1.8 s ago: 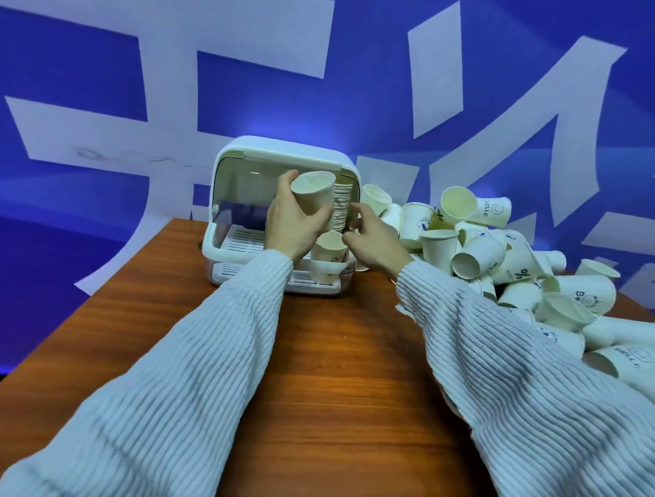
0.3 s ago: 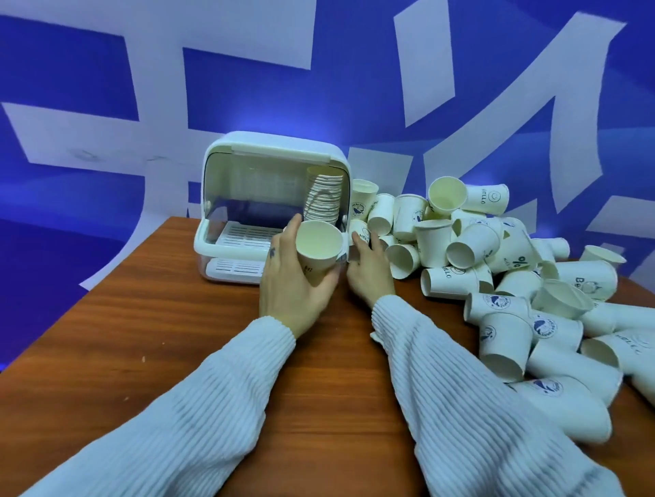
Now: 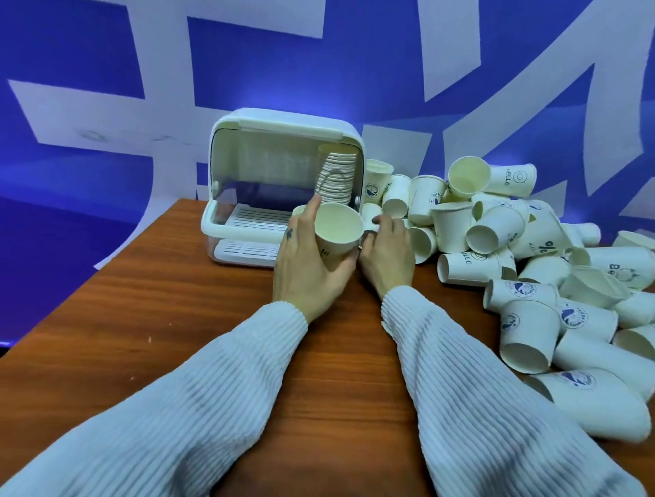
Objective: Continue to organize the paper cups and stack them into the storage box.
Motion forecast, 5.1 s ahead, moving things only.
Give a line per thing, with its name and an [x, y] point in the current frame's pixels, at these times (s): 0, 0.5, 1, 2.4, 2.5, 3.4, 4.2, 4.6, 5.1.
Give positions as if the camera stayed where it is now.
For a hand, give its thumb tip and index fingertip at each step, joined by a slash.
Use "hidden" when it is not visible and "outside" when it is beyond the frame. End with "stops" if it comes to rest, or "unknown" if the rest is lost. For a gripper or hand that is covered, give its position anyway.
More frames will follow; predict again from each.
white paper cup with dark lettering: [338, 232] [334, 232] [304, 214] [317, 203] [318, 212] hidden hidden hidden hidden
white printed paper cup: [372, 218] [377, 234] [404, 229] hidden hidden hidden hidden hidden hidden
paper cup with blue logo: [592, 403] [592, 403] [592, 403] [592, 403] [592, 403] [561, 377] [417, 209] [267, 162] [264, 179]
white paper cup with small print: [604, 361] [604, 361] [604, 361] [604, 361] [604, 361] [604, 361] [506, 253] [349, 183] [312, 210]
left hand: [355, 254]/[315, 197] [353, 251]/[310, 197] [326, 213]/[269, 178] [327, 210]/[305, 186] [334, 214]/[305, 198] [622, 416]/[578, 348] [441, 236]/[415, 201] [272, 165]/[236, 141] [271, 186]/[229, 152]
right hand: [371, 239]/[376, 222] [367, 248]/[390, 223] [387, 240]/[429, 207] [313, 234]/[333, 178] [311, 240]/[337, 176] [627, 357]/[620, 328] [519, 275]/[557, 232] [347, 187]/[375, 151] [300, 230]/[310, 191]

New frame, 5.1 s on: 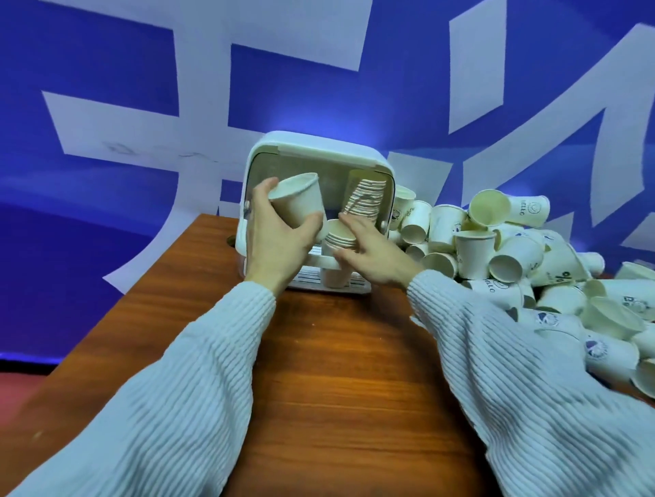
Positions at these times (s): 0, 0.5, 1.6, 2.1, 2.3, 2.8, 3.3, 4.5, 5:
paper cup with blue logo: [298, 201] [349, 231] hidden hidden hidden hidden hidden hidden hidden
paper cup with blue logo: [561, 348] [561, 348] [555, 352] [495, 322] [465, 280] [306, 191] [295, 195] hidden hidden
paper cup with blue logo: [610, 356] [610, 356] [605, 354] [606, 331] [575, 294] [365, 194] [337, 226] hidden hidden
squashed paper cup with blue logo: [548, 323] [548, 323] [548, 323] [548, 323] [548, 323] [548, 323] [548, 323] [402, 370] [417, 366]
left hand: [317, 212]/[276, 177] [362, 236]/[339, 214] [560, 372]/[531, 328] [495, 318]/[489, 320] [480, 276]/[459, 274] [332, 193]/[281, 172] [315, 197]/[266, 181] [445, 325]/[434, 340] [467, 358]/[451, 352]
right hand: [334, 252]/[342, 214] [342, 257]/[370, 193] [604, 347]/[620, 337] [626, 337]/outside [589, 303]/[636, 274] [386, 194]/[377, 179] [351, 241]/[332, 239] [475, 292]/[475, 273] [513, 281]/[538, 261]

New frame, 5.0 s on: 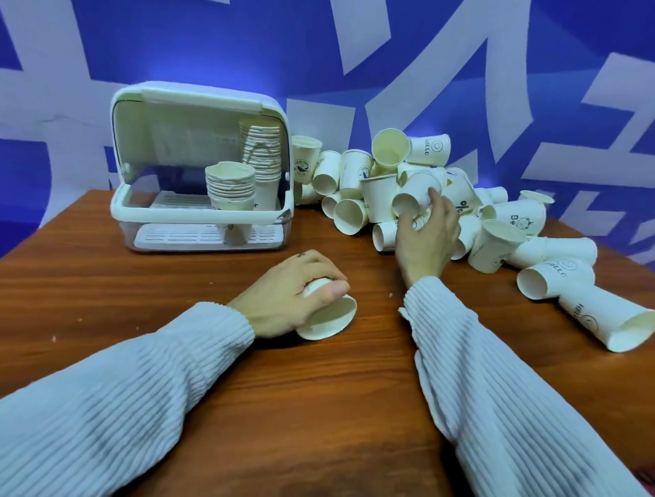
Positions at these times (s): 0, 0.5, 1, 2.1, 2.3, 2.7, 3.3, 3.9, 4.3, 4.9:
squashed paper cup with blue logo: [326, 308] [345, 294] [290, 220] [106, 86] [171, 103] [208, 146] hidden hidden hidden hidden
white paper cup with small print: [417, 195] [414, 199] [414, 170] [238, 174] hidden hidden hidden hidden hidden hidden
plain white paper cup: [380, 198] [380, 198] [380, 198] [380, 198] [380, 198] [380, 198] [380, 198] [373, 220] [276, 162] [156, 100]
HELLO smiley paper cup: [389, 236] [389, 236] [389, 236] [389, 236] [389, 236] [389, 236] [389, 236] [404, 251] [372, 180] [230, 159]
left hand: [346, 283]/[347, 286] [353, 350]/[353, 270] [329, 225]/[308, 224] [204, 132]/[141, 93] [232, 143]/[199, 101] [245, 183]/[216, 152] [364, 241]/[355, 201] [369, 233]/[363, 230] [262, 165]/[262, 164] [143, 108]/[151, 112]
right hand: [408, 213]/[431, 192] [419, 188]/[439, 179] [437, 167]/[441, 157] [233, 186]/[223, 174] [231, 186]/[239, 163] [280, 192]/[289, 156] [431, 225]/[444, 207] [429, 233]/[420, 231] [390, 189]/[389, 184] [244, 169]/[226, 165]

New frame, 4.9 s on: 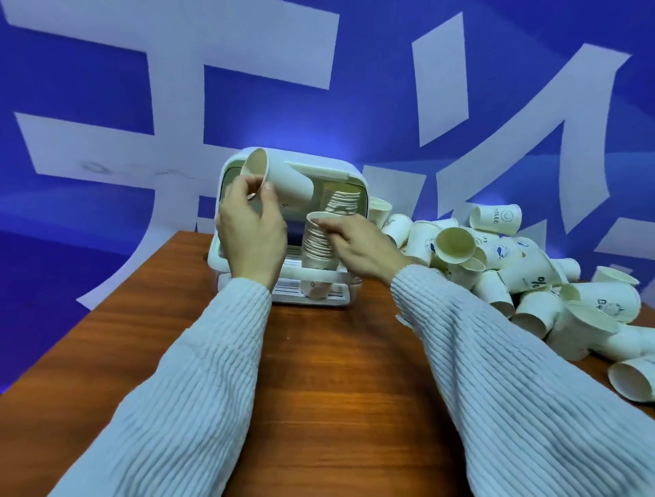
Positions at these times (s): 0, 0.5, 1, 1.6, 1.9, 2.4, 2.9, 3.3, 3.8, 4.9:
plain white paper cup: [278, 178] [328, 205] hidden hidden hidden hidden hidden hidden hidden hidden
paper cup with blue logo: [415, 282] [415, 282] [415, 282] [420, 281] [425, 292] [337, 191] [300, 170] [319, 184] [319, 219] hidden
paper cup with percent sign: [454, 247] [454, 247] [454, 247] [462, 249] [482, 257] [419, 235] [333, 209] [329, 218] hidden hidden
paper cup with round logos: [422, 242] [422, 242] [422, 242] [422, 242] [422, 242] [422, 242] [422, 242] [422, 242] [422, 242] [398, 318]
left hand: [265, 183]/[270, 185] [330, 207]/[338, 199] [410, 286]/[405, 256] [432, 291]/[425, 291] [430, 283]/[423, 286] [328, 197]/[325, 203] [280, 177]/[285, 182] [305, 192]/[309, 189] [339, 235]/[339, 217] [405, 339]/[404, 286]
right hand: [331, 233]/[313, 227] [373, 230]/[376, 205] [455, 286]/[456, 271] [455, 267]/[468, 253] [475, 271]/[494, 254] [455, 238]/[458, 230] [355, 199]/[343, 191] [346, 214]/[328, 217] [379, 229]/[371, 226] [433, 273]/[430, 258]

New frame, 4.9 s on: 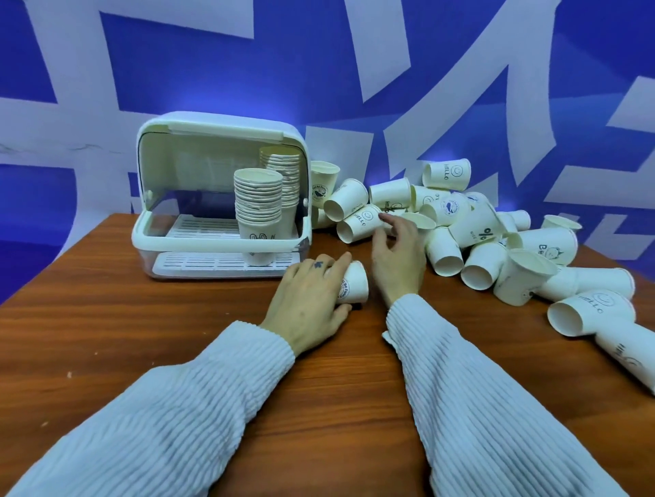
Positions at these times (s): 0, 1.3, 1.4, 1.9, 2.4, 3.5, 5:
paper cup with round logos: [350, 282] [148, 142] [149, 139] [249, 147] hidden hidden hidden
white paper cup with dark print: [414, 234] [239, 163] [236, 172] hidden hidden hidden hidden
wide white paper cup: [523, 277] [523, 277] [523, 277] [523, 277] [523, 277] [537, 268] [226, 181]
HELLO smiley paper cup: [589, 313] [589, 313] [589, 313] [589, 313] [589, 313] [589, 313] [293, 104]
left hand: [351, 302]/[348, 248] [204, 146]/[157, 136] [205, 147]/[157, 136] [275, 159]/[244, 128] [302, 209]/[283, 167] [415, 312]/[413, 266] [254, 185]/[180, 148]
right hand: [379, 233]/[376, 218] [262, 166]/[249, 162] [257, 181]/[246, 177] [296, 185]/[297, 162] [354, 239]/[354, 218] [520, 261]/[524, 239] [323, 115]/[324, 100]

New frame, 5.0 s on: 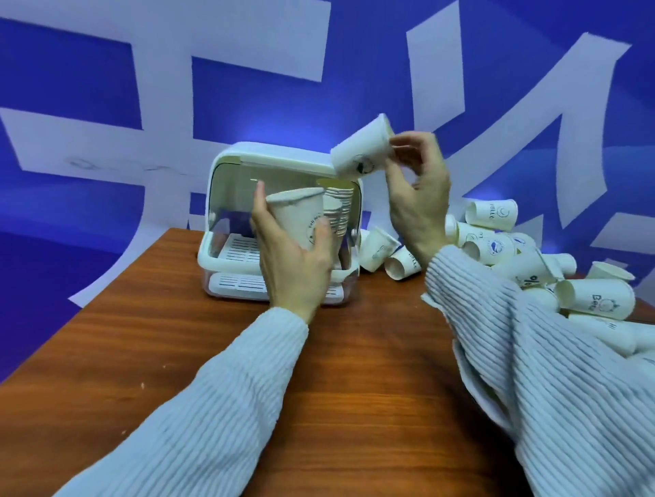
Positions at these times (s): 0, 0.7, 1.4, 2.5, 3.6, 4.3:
stack of nested paper cups: [330, 231] [330, 231] [293, 216] [298, 221] stops
wide white paper cup: [300, 216] [314, 156] [288, 186] hidden hidden hidden
HELLO smiley paper cup: [363, 149] [326, 205] hidden hidden hidden hidden
paper cup with bunny drawing: [378, 249] [378, 249] [378, 249] [378, 249] [419, 285] [379, 249]
left hand: [322, 220]/[261, 184] [333, 170]/[298, 136] [312, 208]/[269, 179] [403, 301]/[404, 273] [414, 305]/[399, 256] [388, 255]/[355, 217]
right hand: [390, 160]/[393, 146] [348, 233]/[342, 218] [357, 276]/[360, 254] [384, 271]/[385, 238] [411, 255]/[424, 240] [455, 257]/[450, 259]

